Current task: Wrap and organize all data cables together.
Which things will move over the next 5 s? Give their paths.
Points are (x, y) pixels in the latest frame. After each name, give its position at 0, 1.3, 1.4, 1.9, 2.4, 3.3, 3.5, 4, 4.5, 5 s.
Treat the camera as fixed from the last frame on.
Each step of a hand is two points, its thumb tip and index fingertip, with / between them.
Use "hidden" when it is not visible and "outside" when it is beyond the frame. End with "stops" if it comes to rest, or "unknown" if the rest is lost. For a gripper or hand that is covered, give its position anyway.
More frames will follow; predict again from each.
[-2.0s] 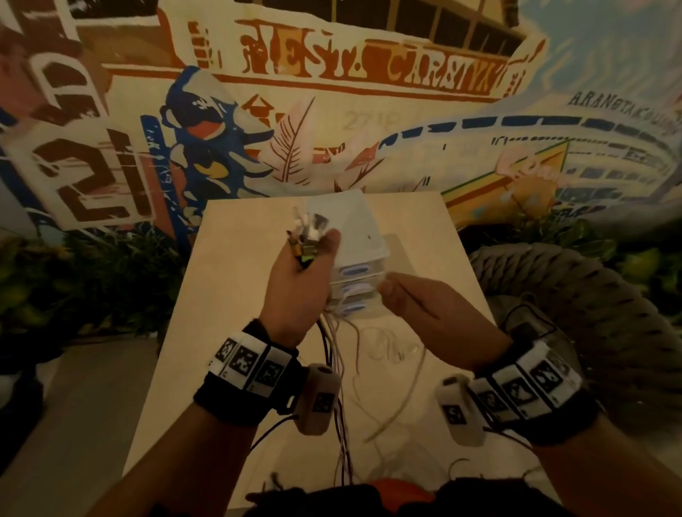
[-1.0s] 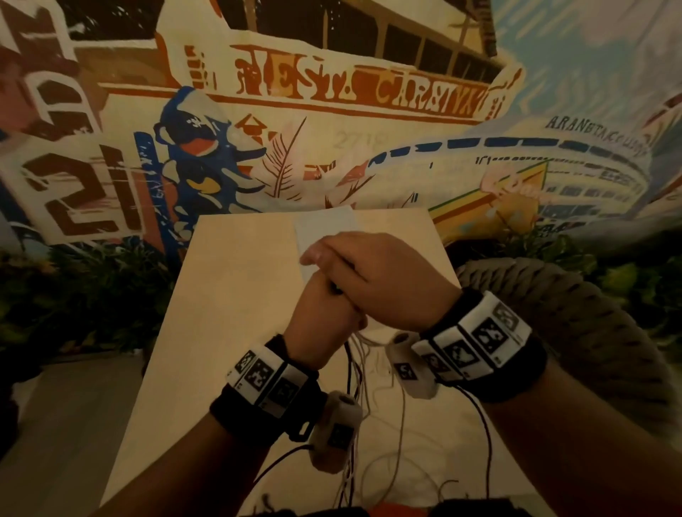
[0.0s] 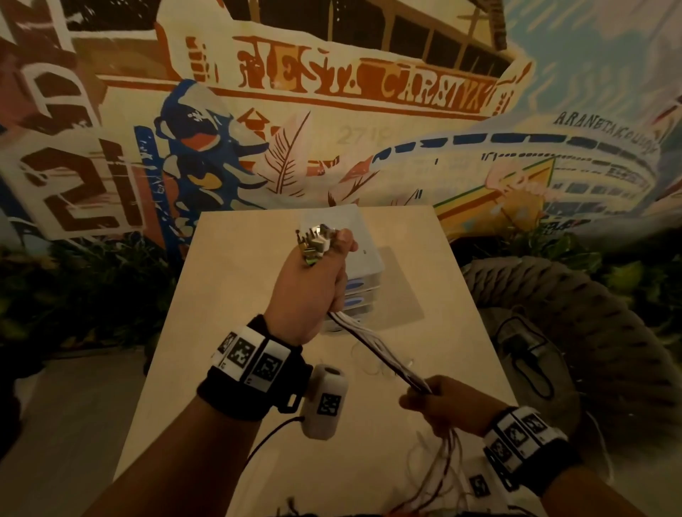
bundle of black and white data cables: (339, 318) (321, 360) (316, 362) (320, 362) (320, 360) (361, 327) (361, 329) (363, 329) (365, 338) (363, 343)
thin white data cable: (375, 362) (375, 362) (378, 358) (385, 355) (392, 345) (371, 287) (370, 284) (378, 280) stops
left hand: (340, 233)/(352, 251) (323, 270)/(335, 289) (316, 274)/(330, 293) (327, 277)/(332, 295) (331, 277)/(342, 295) (370, 243)/(373, 268) (383, 251)/(384, 264) (371, 242)/(371, 267) (373, 267)/(379, 275) (384, 261)/(383, 261)
right hand: (398, 404)/(418, 408) (397, 371)/(400, 353) (397, 372)/(401, 362) (382, 368)/(407, 374) (406, 339)/(413, 343) (375, 284)/(367, 284) (379, 275)/(373, 282) (411, 271)/(406, 292) (402, 273)/(392, 269) (407, 263)/(400, 265)

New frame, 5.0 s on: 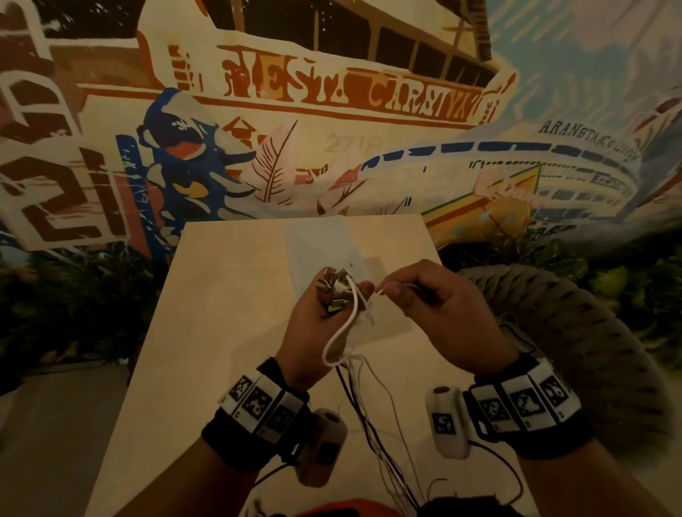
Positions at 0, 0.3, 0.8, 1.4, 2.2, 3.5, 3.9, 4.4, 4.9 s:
bundle of black and white data cables: (344, 369) (345, 378) (327, 347) (361, 353) (356, 352) (375, 336) (325, 317) (352, 264) (356, 276)
thin white data cable: (350, 320) (378, 336) (390, 333) hidden hidden hidden hidden hidden hidden
left hand: (365, 282)/(365, 281) (382, 293)/(370, 295) (322, 269)/(321, 283) (366, 278)/(360, 313) (361, 277)/(334, 307) (415, 257)/(388, 286) (323, 248)/(316, 269) (352, 245)/(330, 271) (350, 282)/(331, 283)
right hand: (388, 286)/(382, 288) (375, 279)/(369, 285) (471, 421)/(467, 431) (417, 462)/(427, 466) (334, 358)/(355, 385) (334, 362)/(339, 374) (412, 332)/(441, 352) (403, 238)/(423, 278) (393, 253)/(404, 285)

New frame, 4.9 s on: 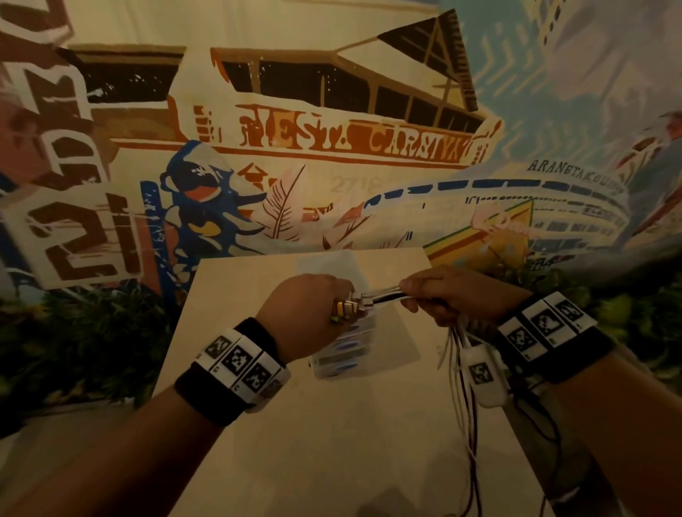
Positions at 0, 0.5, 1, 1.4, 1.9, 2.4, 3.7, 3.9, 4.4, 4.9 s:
bundle of black and white data cables: (368, 302) (375, 308) (370, 315) (360, 308) (359, 299) (346, 305) (277, 258) (302, 267) (349, 271) (353, 275)
left hand: (363, 307)/(345, 308) (353, 308)/(349, 297) (363, 320)/(360, 300) (355, 318)/(345, 311) (360, 298)/(353, 284) (335, 300)/(328, 306) (303, 208)/(284, 244) (339, 245)/(341, 245) (352, 270)/(372, 244) (354, 282)/(336, 282)
right hand: (400, 280)/(411, 309) (395, 292)/(410, 331) (364, 344)/(366, 344) (345, 336)/(352, 336) (352, 326)/(367, 332) (333, 319)/(355, 319) (373, 309)/(392, 329) (392, 285)/(395, 316) (381, 244)/(386, 275) (366, 267)/(372, 285)

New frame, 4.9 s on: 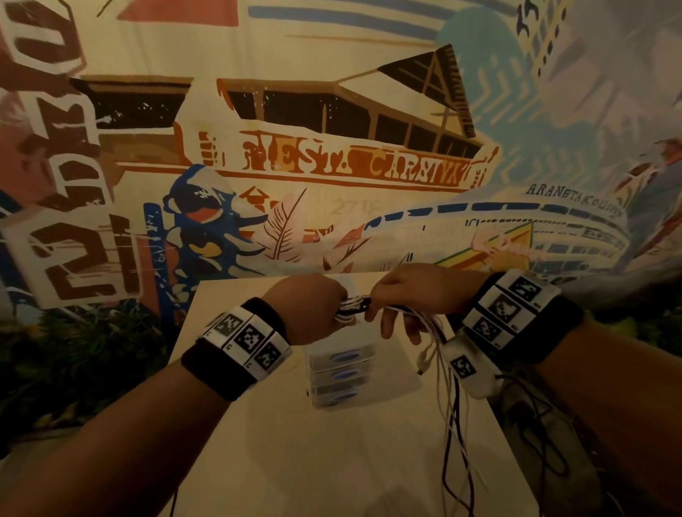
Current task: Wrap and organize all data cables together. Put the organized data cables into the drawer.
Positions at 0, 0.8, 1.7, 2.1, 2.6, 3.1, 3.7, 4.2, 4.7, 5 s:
bundle of black and white data cables: (352, 308) (358, 307) (351, 276) (332, 278) (297, 256) (366, 322) (378, 354) (376, 357) (365, 343) (357, 347)
left hand: (353, 314)/(335, 314) (364, 312)/(346, 302) (367, 325)/(363, 288) (379, 274)/(381, 282) (343, 244)/(318, 272) (365, 324)/(367, 291) (367, 354)/(360, 349) (379, 357)/(361, 352) (354, 345)/(337, 347) (355, 353)/(335, 354)
right hand: (365, 301)/(371, 319) (359, 324)/(364, 325) (357, 311)/(374, 309) (345, 304)/(343, 307) (361, 330)/(380, 353) (373, 334)/(388, 356) (371, 305)/(380, 363) (364, 382)/(373, 373) (348, 370)/(361, 363) (350, 366)/(359, 360)

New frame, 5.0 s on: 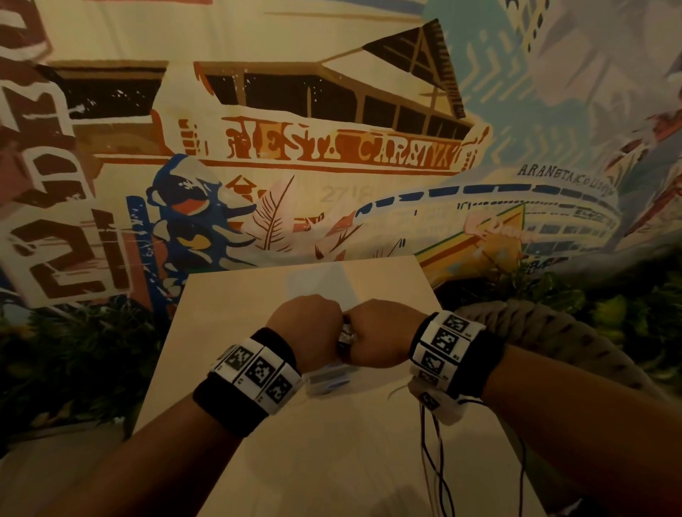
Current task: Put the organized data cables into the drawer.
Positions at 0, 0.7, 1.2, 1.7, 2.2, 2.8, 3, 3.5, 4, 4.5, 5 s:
bundle of black and white data cables: (345, 336) (318, 357) (307, 338) (355, 358) (355, 367) (353, 362) (357, 357) (338, 347) (327, 339) (322, 342) (343, 337)
left hand: (343, 342)/(323, 343) (357, 377)/(360, 324) (333, 310)/(334, 343) (358, 366)/(352, 355) (353, 373)/(344, 364) (358, 366)/(345, 364) (354, 361)/(351, 350) (343, 384)/(343, 312) (359, 332)/(369, 324) (351, 328)/(351, 354) (356, 350)/(359, 331)
right hand: (338, 355)/(347, 349) (329, 383)/(323, 375) (326, 375)/(338, 388) (345, 378)/(350, 386) (358, 395)/(350, 391) (346, 377)/(353, 379) (349, 371)/(361, 374) (355, 361)/(362, 364) (330, 357)/(324, 364) (388, 439)/(420, 464) (399, 343)/(392, 373)

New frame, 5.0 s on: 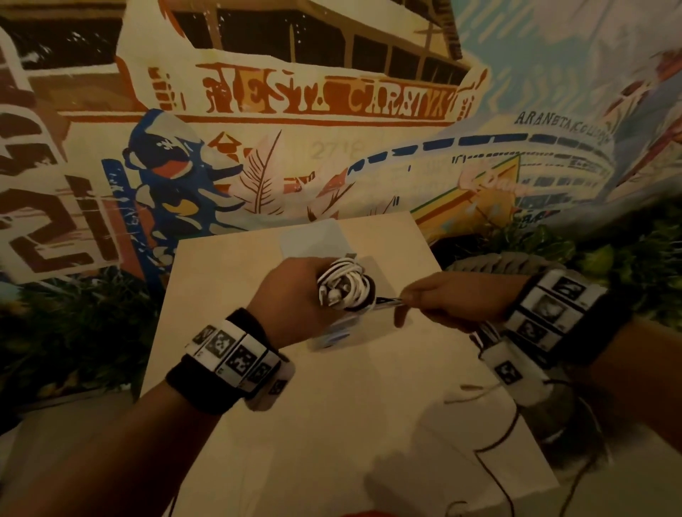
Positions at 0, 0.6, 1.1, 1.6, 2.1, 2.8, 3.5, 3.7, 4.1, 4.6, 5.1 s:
bundle of black and white data cables: (345, 286) (337, 311) (353, 316) (350, 321) (340, 317) (315, 286) (337, 297) (338, 306) (341, 319) (346, 327) (342, 330)
left hand: (360, 296)/(361, 279) (325, 307)/(338, 272) (341, 317)/(331, 309) (334, 320)/(326, 326) (346, 322)/(334, 322) (353, 288)/(356, 279) (349, 304)/(355, 289) (345, 311)/(339, 312) (331, 330)/(331, 323) (347, 339)/(342, 338) (340, 342)/(337, 339)
right hand: (402, 289)/(396, 318) (361, 282)/(358, 305) (359, 288)/(364, 315) (338, 344)/(353, 331) (337, 342)/(349, 332) (316, 330)/(300, 318) (344, 327)/(345, 334) (348, 305)/(339, 333) (336, 266)/(339, 338) (338, 357)/(339, 358) (330, 362)/(333, 363)

